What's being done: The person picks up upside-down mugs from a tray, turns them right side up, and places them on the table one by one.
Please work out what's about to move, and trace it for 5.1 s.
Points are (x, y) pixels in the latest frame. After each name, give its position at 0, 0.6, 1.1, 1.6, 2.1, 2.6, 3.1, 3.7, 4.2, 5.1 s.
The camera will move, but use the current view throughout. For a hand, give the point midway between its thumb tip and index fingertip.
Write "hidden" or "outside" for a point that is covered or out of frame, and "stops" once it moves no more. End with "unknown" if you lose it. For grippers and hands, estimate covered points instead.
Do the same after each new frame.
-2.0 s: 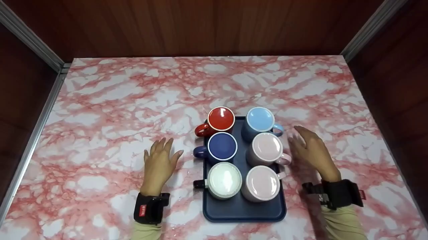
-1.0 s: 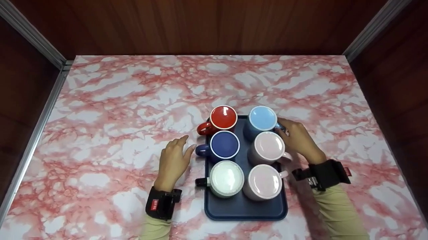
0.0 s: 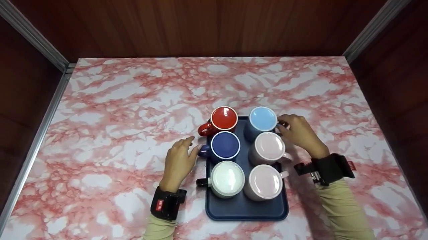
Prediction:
light blue mug: (261, 123) (261, 123) (264, 119) (274, 107) (268, 110) (260, 117) (247, 123) (239, 126) (236, 129) (226, 124)
left hand: (201, 139) (202, 139) (203, 139) (211, 139) (229, 144) (250, 147) (246, 144) (238, 146) (233, 149) (225, 145)
right hand: (280, 123) (284, 129) (284, 124) (295, 116) (286, 123) (273, 133) (260, 142) (250, 148) (246, 152) (253, 146)

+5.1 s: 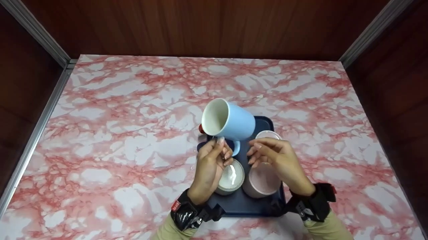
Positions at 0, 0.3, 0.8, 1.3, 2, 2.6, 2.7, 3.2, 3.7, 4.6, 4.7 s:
light blue mug: (229, 120) (211, 114) (187, 103) (175, 103) (182, 102) stops
left hand: (227, 140) (212, 134) (193, 121) (184, 117) (187, 116) (187, 117) (187, 117) (186, 116) (187, 115) (186, 117) (183, 118)
right hand: (254, 142) (269, 137) (273, 138) (276, 138) (276, 138) (283, 143) (285, 143) (290, 147) (288, 145) (292, 143) (292, 142)

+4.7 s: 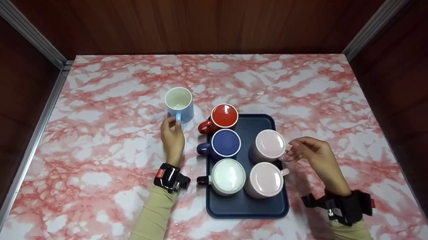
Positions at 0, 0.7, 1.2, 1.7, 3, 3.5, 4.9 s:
red mug: (224, 118) (224, 118) (224, 118) (224, 118) (225, 111) (237, 104) (270, 116)
left hand: (182, 119) (206, 124) (210, 121) (214, 120) (216, 117) (223, 112) (248, 132)
right hand: (294, 141) (293, 140) (293, 141) (291, 140) (285, 140) (261, 146) (266, 143)

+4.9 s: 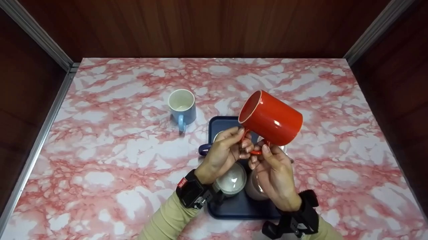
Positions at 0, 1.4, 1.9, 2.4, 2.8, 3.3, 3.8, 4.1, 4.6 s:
red mug: (271, 118) (240, 95) (223, 93) (217, 94) (211, 97) (208, 101) stops
left hand: (249, 132) (197, 118) (183, 122) (178, 125) (177, 128) (177, 129) stops
right hand: (267, 144) (247, 121) (231, 109) (223, 103) (219, 104) (215, 108) stops

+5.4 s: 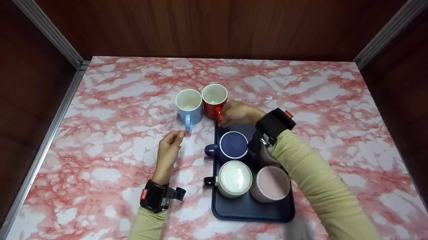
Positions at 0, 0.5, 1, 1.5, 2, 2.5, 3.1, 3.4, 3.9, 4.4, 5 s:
pale pink mug: (268, 155) (268, 155) (268, 155) (268, 155) (268, 155) (268, 155) (274, 150) (271, 149) (272, 148) (270, 143) (272, 132)
left hand: (187, 131) (189, 131) (194, 129) (208, 128) (233, 135) (252, 151) (257, 158) stops
right hand: (226, 117) (220, 119) (233, 109) (258, 110) (281, 122) (305, 134) (297, 155) (292, 161) (290, 163) (295, 158) (286, 150)

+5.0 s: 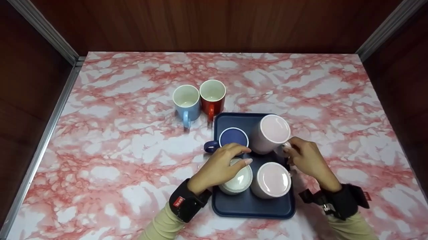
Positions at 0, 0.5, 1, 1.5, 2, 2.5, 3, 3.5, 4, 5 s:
pale pink mug: (270, 134) (276, 125) (277, 121) (282, 119) (277, 122) (276, 125) (275, 125) (267, 122) (270, 118) (255, 89)
left hand: (254, 154) (260, 155) (266, 153) (267, 145) (264, 140) (263, 143) (262, 143) (257, 140) (259, 136) (251, 103)
right hand: (286, 147) (292, 143) (291, 143) (289, 144) (283, 149) (284, 152) (282, 152) (270, 146) (270, 146) (288, 144)

